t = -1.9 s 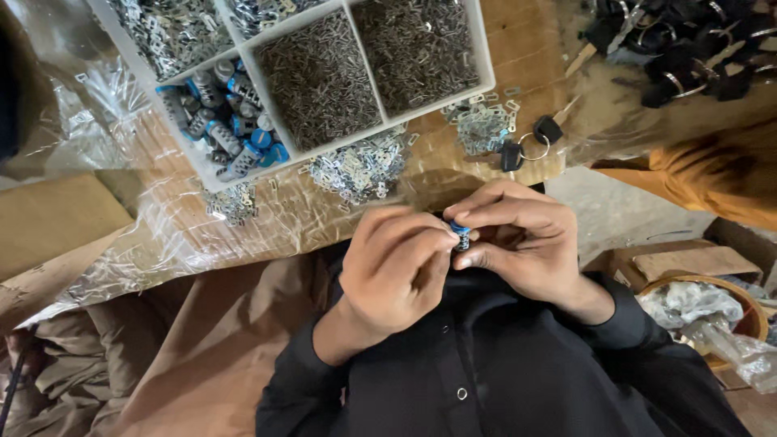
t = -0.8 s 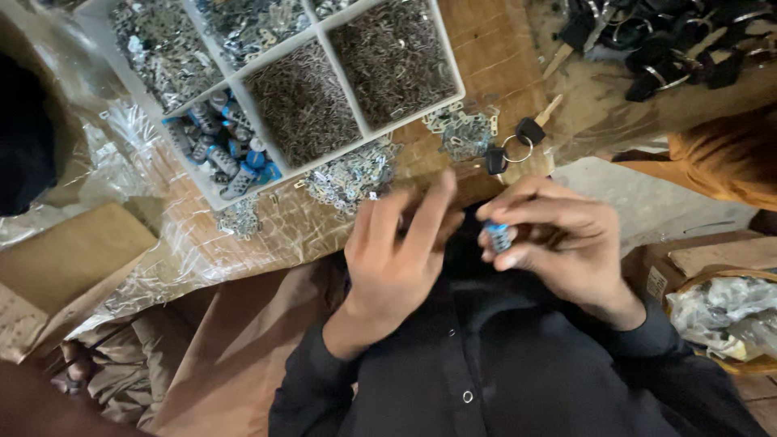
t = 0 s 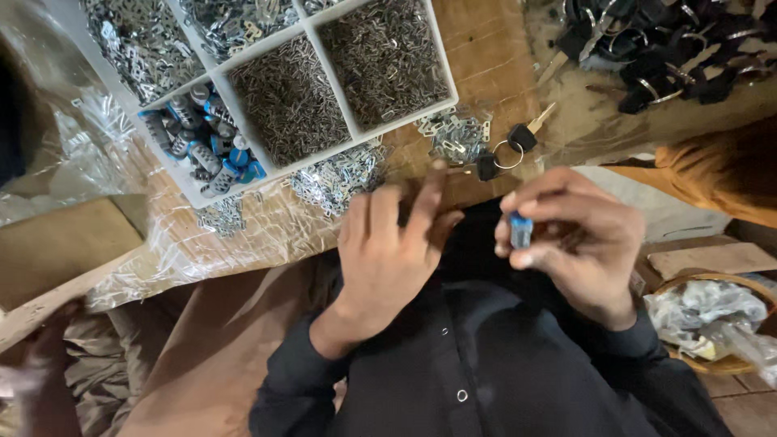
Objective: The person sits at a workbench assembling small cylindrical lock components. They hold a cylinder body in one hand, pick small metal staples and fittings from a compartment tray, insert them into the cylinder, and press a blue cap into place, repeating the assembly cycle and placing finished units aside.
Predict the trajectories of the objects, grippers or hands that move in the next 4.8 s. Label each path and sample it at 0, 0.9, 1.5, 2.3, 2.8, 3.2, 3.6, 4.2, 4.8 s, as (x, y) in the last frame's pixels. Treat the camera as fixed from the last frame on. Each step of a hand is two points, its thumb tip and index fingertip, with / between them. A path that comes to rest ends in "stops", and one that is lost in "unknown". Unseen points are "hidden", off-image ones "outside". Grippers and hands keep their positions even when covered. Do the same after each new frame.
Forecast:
blue-capped lock cylinder: (521, 231) (432, 246) (403, 265) (441, 253) (417, 295) (509, 246) (501, 243) (424, 255) (422, 269)
left hand: (443, 215)/(432, 174) (398, 249)/(387, 242) (384, 265)/(373, 264) (374, 250)/(362, 257) (415, 295)/(409, 274) (446, 216)/(434, 170) (418, 226)/(419, 216) (414, 270)/(405, 265) (388, 275)/(371, 252)
right hand: (514, 250)/(523, 211) (438, 264)/(430, 227) (411, 288)/(399, 254) (443, 272)/(434, 235) (432, 305)/(417, 270) (504, 262)/(509, 225) (499, 264)/(505, 230) (428, 278)/(426, 239) (430, 290)/(418, 259)

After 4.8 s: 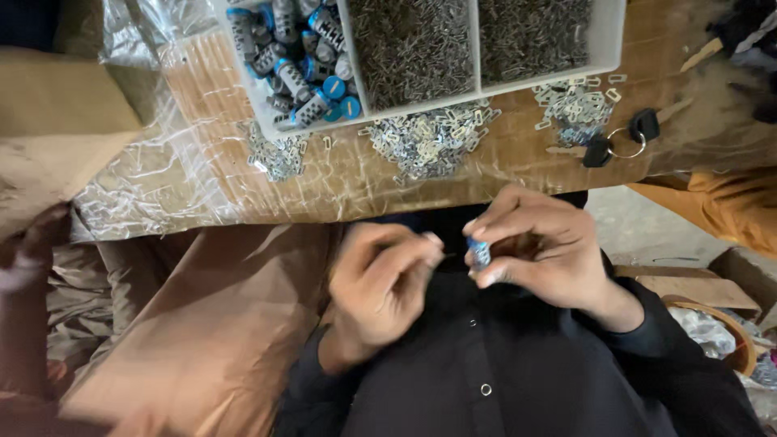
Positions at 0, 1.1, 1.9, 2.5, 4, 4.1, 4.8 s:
blue-capped lock cylinder: (480, 251) (470, 246) (470, 267) (477, 275) (494, 251) (498, 248) (484, 276)
left hand: (442, 251)/(434, 224) (466, 257)/(463, 250) (456, 278)/(448, 279) (470, 291)/(482, 289) (414, 231)/(415, 230) (398, 216)/(397, 218) (483, 287)/(507, 263)
right hand: (482, 275)/(480, 240) (473, 268)/(471, 226) (477, 284)/(477, 252) (480, 296)/(473, 264) (496, 277)/(498, 231) (496, 273)/(501, 231) (492, 299)/(484, 260)

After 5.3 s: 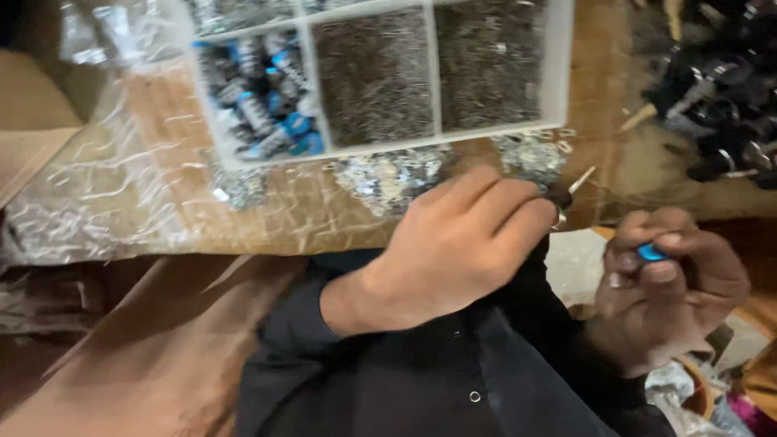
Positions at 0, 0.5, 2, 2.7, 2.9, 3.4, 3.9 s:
blue-capped lock cylinder: (651, 254) (419, 322) hidden hidden hidden hidden hidden
pair of black-headed keys on a ring: (560, 202) (384, 342) hidden hidden hidden hidden hidden
blue-capped lock cylinder: hidden hidden (450, 39) (441, 69) (432, 77) (426, 88) (425, 93)
left hand: (532, 225)/(544, 209) (400, 354)/(394, 341) (379, 85)/(366, 73) (393, 77)/(390, 45) (392, 83)/(380, 65) (424, 96)/(398, 80) (420, 100)/(395, 86)
right hand: (651, 262)/(649, 252) (423, 335)/(418, 288) (461, 43)/outside (427, 99)/(443, 24) (431, 107)/(442, 35) (420, 118)/(435, 65) (417, 112)/(433, 75)

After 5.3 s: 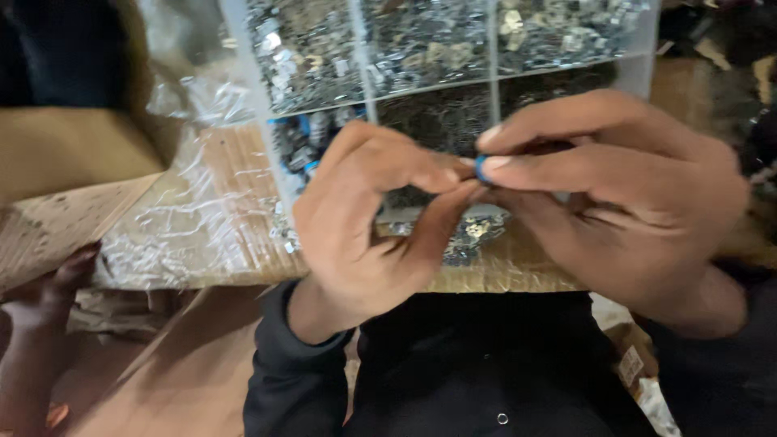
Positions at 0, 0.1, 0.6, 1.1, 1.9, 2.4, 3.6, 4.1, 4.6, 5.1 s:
blue-capped lock cylinder: (483, 171) (500, 155) (517, 138) (505, 154) (491, 165) (515, 142) (499, 143) (495, 161) (495, 164) (506, 144)
left hand: (480, 179)/(444, 166) (484, 172)/(455, 149) (473, 167)/(457, 156) (472, 175)/(464, 160) (490, 188)/(462, 164) (472, 147)/(466, 137) (459, 155)/(445, 134) (467, 181)/(438, 162) (453, 186)/(422, 174) (446, 152)/(443, 135)
right hand: (501, 190)/(506, 169) (518, 177)/(525, 141) (516, 155)/(539, 107) (502, 171)/(527, 131) (496, 173)/(505, 149) (506, 161)/(530, 115) (497, 162)/(522, 121) (481, 175)/(511, 149) (486, 185)/(513, 147) (496, 166)/(524, 118)

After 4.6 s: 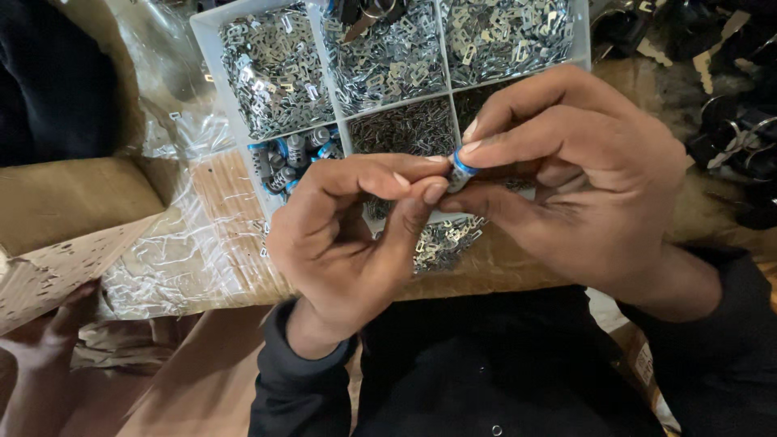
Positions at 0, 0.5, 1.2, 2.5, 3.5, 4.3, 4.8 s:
blue-capped lock cylinder: (460, 170) (467, 150) (467, 153) (442, 218) (613, 328) (636, 335) (633, 325)
pair of black-headed keys on a ring: hidden hidden hidden hidden hidden (582, 291) (468, 306)
left hand: (425, 193)/(394, 184) (417, 162)/(408, 147) (428, 186)/(395, 167) (441, 224)/(427, 210) (518, 332)/(534, 325) (593, 319)/(662, 299) (463, 334)/(468, 325)
right hand: (455, 189)/(474, 153) (462, 172)/(480, 125) (462, 171)/(484, 127) (449, 219)/(458, 202) (601, 343)/(627, 330) (616, 350)/(654, 332) (616, 340)/(654, 325)

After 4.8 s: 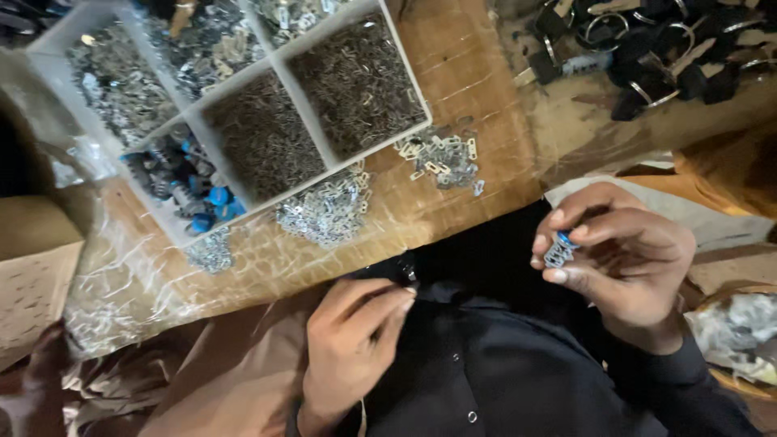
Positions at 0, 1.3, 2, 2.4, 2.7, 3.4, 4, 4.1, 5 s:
blue-capped lock cylinder: (560, 250) (414, 311) (373, 330) (383, 326) (399, 310) (451, 287) (498, 281) (505, 285) (418, 325)
pair of black-headed keys on a ring: (407, 272) (518, 170) stops
left hand: (408, 300)/(406, 290) (305, 304)/(285, 308) (307, 284)/(257, 263) (312, 291)/(290, 285) (343, 310)/(331, 319) (432, 302)/(442, 291) (443, 243)/(425, 211) (441, 236)/(417, 200) (418, 332)/(411, 320)
right hand: (551, 270)/(575, 244) (422, 324)/(410, 296) (387, 345)/(368, 322) (396, 340)/(379, 317) (414, 331)/(399, 303) (460, 306)/(449, 276) (496, 300)/(492, 262) (507, 305)/(506, 266) (436, 339)/(413, 313)

